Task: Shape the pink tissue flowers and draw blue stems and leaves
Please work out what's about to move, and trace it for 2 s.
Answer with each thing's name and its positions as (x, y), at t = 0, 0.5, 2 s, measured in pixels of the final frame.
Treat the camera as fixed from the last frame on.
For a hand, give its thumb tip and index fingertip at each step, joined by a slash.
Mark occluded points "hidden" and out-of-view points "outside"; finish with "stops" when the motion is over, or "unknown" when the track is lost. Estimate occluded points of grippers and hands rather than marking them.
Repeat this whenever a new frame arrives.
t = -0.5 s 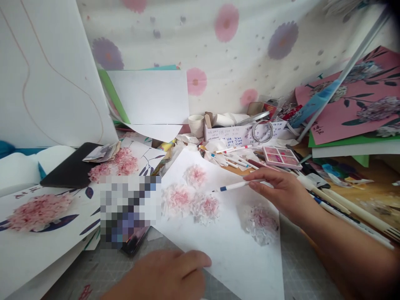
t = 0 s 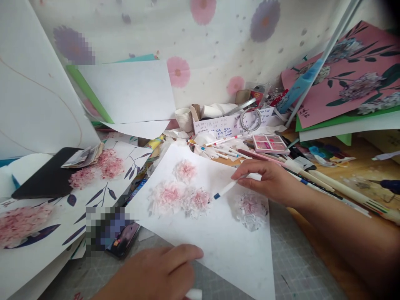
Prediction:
white marker with blue band: (229, 187) (230, 186) (217, 198)
right hand: (237, 178)/(234, 181) (234, 179)/(232, 182) (224, 187)/(219, 190)

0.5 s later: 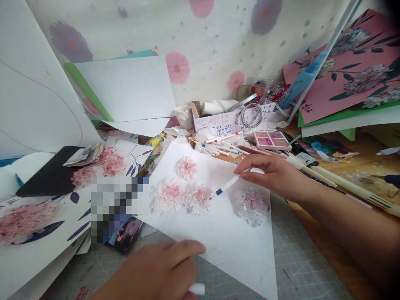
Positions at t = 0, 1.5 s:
white marker with blue band: (231, 182) (218, 194)
right hand: (235, 176)/(233, 178) (224, 184)/(220, 187)

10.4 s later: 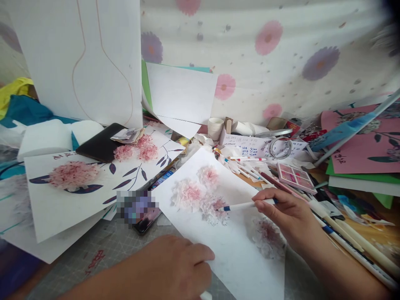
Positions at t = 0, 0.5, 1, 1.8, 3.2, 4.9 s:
white marker with blue band: (247, 204) (250, 199) (249, 203) (250, 202) (255, 201) (255, 203)
left hand: (195, 294)/(197, 292) (192, 295)/(193, 292) (192, 299)/(190, 290) (191, 296)/(193, 294) outside/(210, 278) unknown
right hand: (251, 199)/(252, 203) (256, 195)/(257, 200) (256, 196)/(258, 203) (257, 196)/(259, 203) (261, 189)/(264, 199) (258, 191)/(262, 200)

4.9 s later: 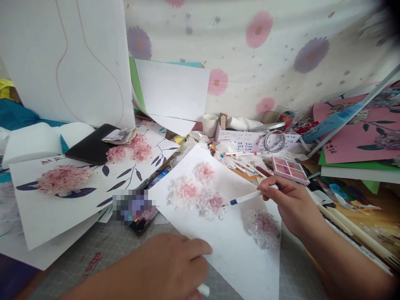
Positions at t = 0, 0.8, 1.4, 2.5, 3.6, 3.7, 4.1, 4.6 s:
white marker with blue band: (250, 197) (241, 199) (235, 201) (245, 193) (238, 188) (243, 185) (243, 195) (251, 193)
right hand: (253, 185)/(257, 193) (247, 189)/(251, 196) (243, 192)/(246, 198) (249, 182)/(254, 190) (247, 180)/(249, 188) (249, 179)/(250, 187) (250, 183)/(253, 192) (253, 188)/(259, 198)

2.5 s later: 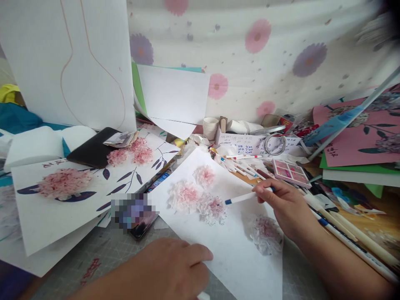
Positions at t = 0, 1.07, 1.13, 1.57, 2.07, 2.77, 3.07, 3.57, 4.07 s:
white marker with blue band: (246, 197) (239, 191) (244, 188) (244, 199) (251, 197) (305, 194) outside outside (336, 259)
white sheet with four pink tissue flowers: (224, 222) (224, 222) (224, 222) (224, 222) (224, 222) (219, 217) (210, 208) (214, 225) (225, 265)
right hand: (250, 185)/(255, 194) (248, 183)/(250, 191) (249, 182)/(250, 190) (250, 187)/(253, 196) (253, 192)/(259, 201) (330, 204)/(329, 206) outside outside (362, 299)/(341, 277)

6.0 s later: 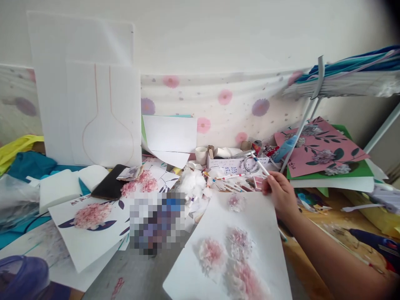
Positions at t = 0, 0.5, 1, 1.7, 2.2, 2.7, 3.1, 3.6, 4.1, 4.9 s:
white marker with blue band: (263, 169) (246, 174) (251, 220) (241, 229) (240, 239) (243, 241) (246, 232) (244, 239) (246, 227) (254, 193)
white marker cap: hidden hidden (194, 205) (207, 286) (206, 276) (206, 272) (206, 272) (206, 271) (206, 271) hidden
right hand: (265, 173)/(262, 173) (249, 176)/(249, 176) (260, 207)/(261, 212) (245, 226)/(247, 229) (245, 229)/(246, 232) (246, 232)/(250, 237) (248, 226)/(251, 231) (248, 226)/(253, 232) (248, 222)/(250, 225) (260, 205)/(256, 198)

